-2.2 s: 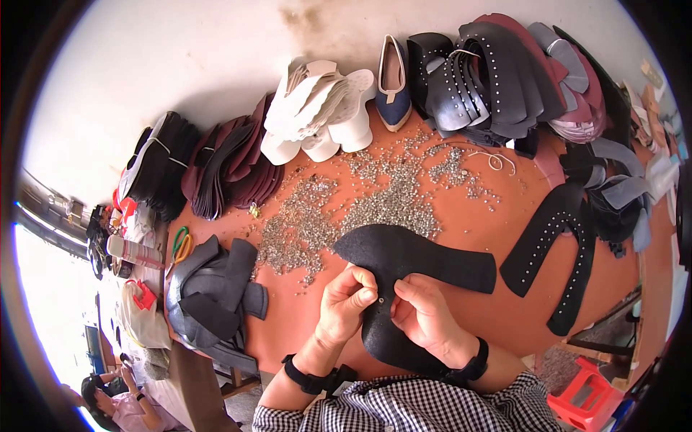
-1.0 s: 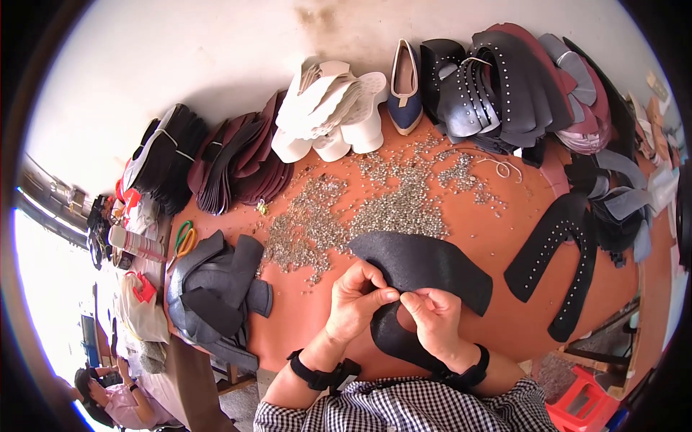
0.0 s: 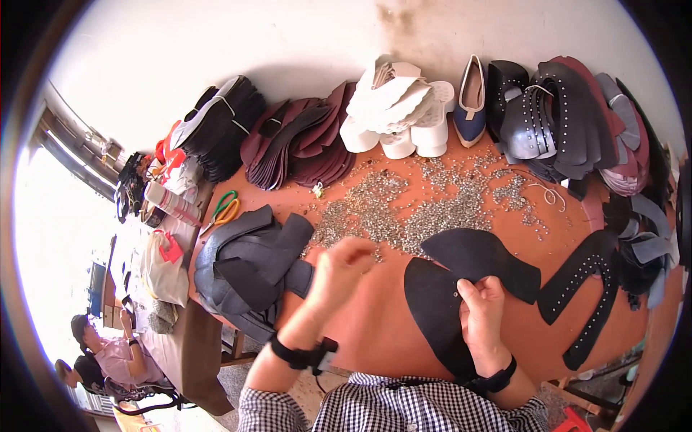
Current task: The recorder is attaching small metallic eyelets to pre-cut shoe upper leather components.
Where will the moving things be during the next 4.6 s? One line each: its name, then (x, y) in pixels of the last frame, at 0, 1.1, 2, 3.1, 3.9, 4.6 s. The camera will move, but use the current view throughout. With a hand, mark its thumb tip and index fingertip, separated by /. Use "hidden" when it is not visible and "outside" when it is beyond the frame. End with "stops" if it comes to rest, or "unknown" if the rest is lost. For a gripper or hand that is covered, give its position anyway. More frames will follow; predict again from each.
black U-shaped leather shoe upper: (452, 272) (444, 277) (436, 273) (437, 273) (437, 269) (454, 269)
left hand: (366, 263)/(369, 250) (325, 244)/(324, 241) (334, 253)/(333, 250) (331, 253)/(331, 249) (394, 281)/(394, 276) (438, 284)/(439, 278)
right hand: (459, 285)/(467, 286) (457, 281)/(467, 289) (451, 284)/(458, 291) (455, 284)/(459, 285) (446, 286)/(450, 282) (443, 290)/(442, 287)

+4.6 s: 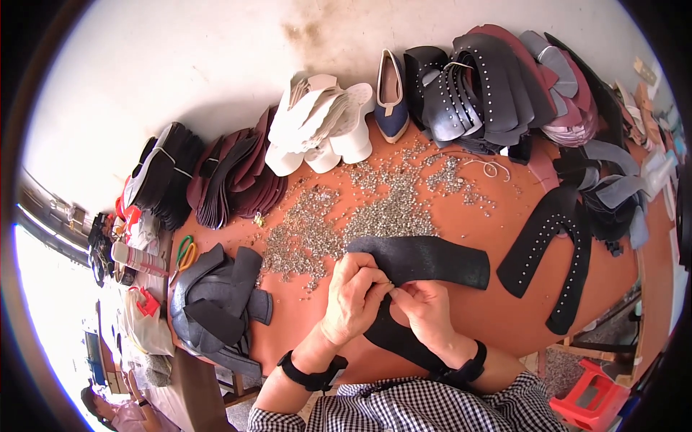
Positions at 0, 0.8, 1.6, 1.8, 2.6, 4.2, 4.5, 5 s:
black U-shaped leather shoe upper: (398, 267) (397, 272) (398, 277) (427, 271) (410, 274) (425, 265) (421, 268) (408, 270)
left hand: (385, 285)/(383, 279) (390, 285)/(370, 254) (290, 274)/(290, 273) (290, 273)/(287, 271) (331, 278)/(330, 274) (407, 283)/(403, 278) (404, 282)/(397, 277) (404, 284)/(388, 237)
right hand: (393, 290)/(391, 286) (393, 294)/(391, 275) (414, 277)/(413, 285) (449, 273)/(445, 279) (418, 281)/(425, 282) (414, 287)/(416, 289) stops

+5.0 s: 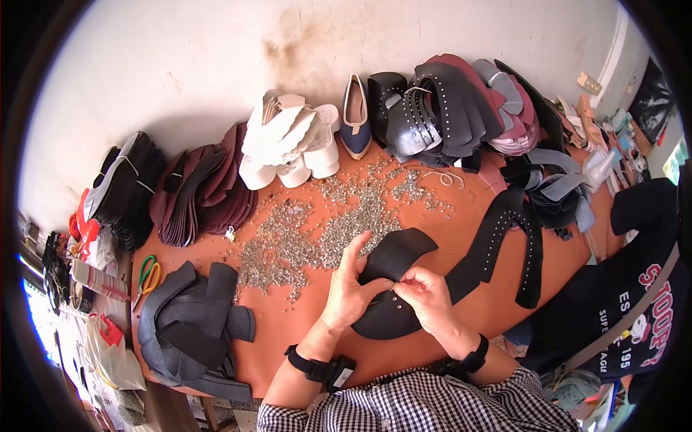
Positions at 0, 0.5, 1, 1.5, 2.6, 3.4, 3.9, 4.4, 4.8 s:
black U-shaped leather shoe upper: (389, 268) (387, 273) (381, 286) (377, 289) (371, 280) (375, 280) (374, 279) (374, 274) (383, 271)
left hand: (387, 280)/(370, 238) (390, 283)/(377, 256) (280, 271)/(279, 266) (266, 290)/(259, 291) (245, 261)/(247, 264) (260, 266)/(260, 269) (270, 265)/(271, 264) (353, 275)/(355, 272) (372, 280)/(374, 274)
right hand: (395, 286)/(399, 285) (398, 287)/(393, 280) (395, 281)/(397, 277) (392, 283)/(393, 277) (379, 282)/(381, 287) (389, 277)/(392, 278) stops

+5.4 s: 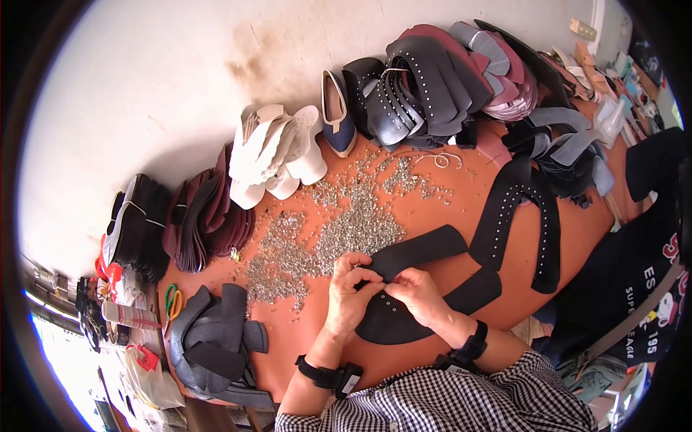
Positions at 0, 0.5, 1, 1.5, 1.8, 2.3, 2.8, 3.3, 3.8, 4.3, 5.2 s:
black U-shaped leather shoe upper: (386, 269) (388, 272) (379, 276) (380, 281) (381, 281) (380, 294) (375, 287) (387, 270) (385, 272) (388, 272) (377, 289)
left hand: (380, 287)/(377, 280) (382, 291)/(376, 279) (382, 291)/(361, 254) (381, 292)/(368, 265) (380, 292)/(379, 264) (268, 310)/(266, 308) (270, 305)/(268, 305) (379, 288)/(378, 284) (379, 290)/(374, 282) (381, 289)/(367, 282) (316, 282)/(313, 274)
right hand: (386, 286)/(385, 285) (386, 289)/(385, 291) (387, 290)/(387, 288) (388, 298)/(387, 292) (389, 289)/(385, 271) (392, 282)/(392, 277) (388, 283)/(386, 274) (386, 287)/(383, 278) (384, 290)/(386, 290) (385, 294)/(389, 294) (394, 278)/(392, 268)

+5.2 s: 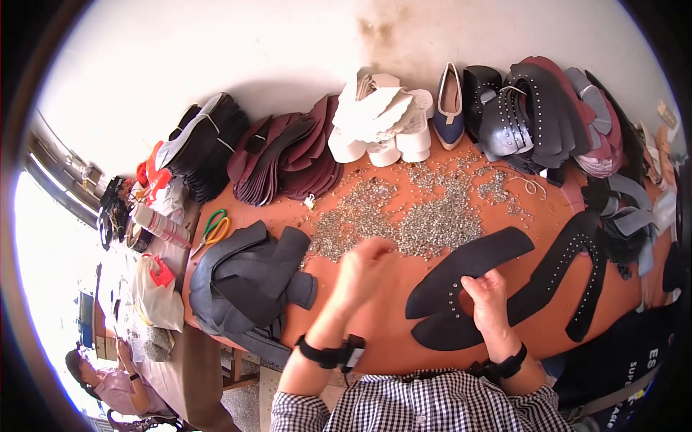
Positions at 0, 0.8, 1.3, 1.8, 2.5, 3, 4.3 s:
black U-shaped leather shoe upper: (444, 282) (440, 278) (452, 265) (448, 272) (449, 272) (450, 273) (466, 269)
left hand: (388, 257)/(387, 248) (329, 246)/(325, 247) (340, 253)/(333, 253) (330, 243)/(329, 243) (333, 242)/(333, 248) (337, 241)/(343, 237) (458, 290)/(458, 281)
right hand: (464, 277)/(465, 267) (457, 273)/(458, 268) (471, 259)/(473, 256) (471, 262)/(472, 259) (472, 262)/(476, 260) (475, 264)/(475, 259) (458, 290)/(462, 284)

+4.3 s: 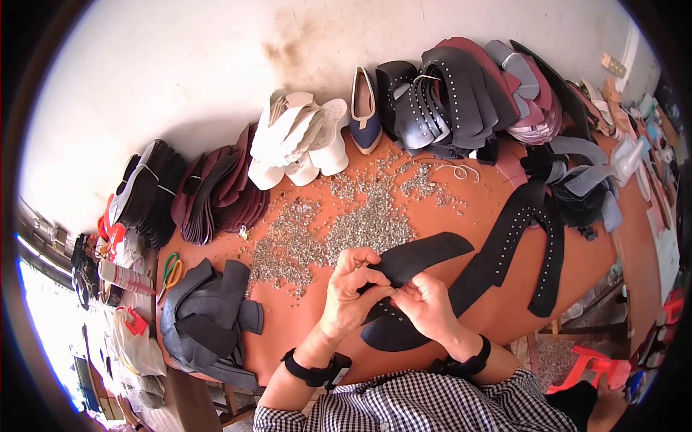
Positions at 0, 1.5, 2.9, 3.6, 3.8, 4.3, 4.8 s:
black U-shaped leather shoe upper: (396, 271) (397, 276) (381, 284) (389, 274) (391, 274) (398, 278) (388, 280)
left hand: (391, 293)/(387, 285) (398, 292)/(394, 263) (273, 278)/(272, 277) (381, 292)/(378, 287) (385, 297)/(380, 290) (389, 298)/(381, 290) (392, 296)/(373, 253)
right hand: (393, 292)/(396, 286) (407, 289)/(399, 283) (396, 278)/(395, 271) (390, 291)/(391, 287) (390, 296)/(391, 295) (392, 300)/(392, 295) (394, 303)/(395, 300)

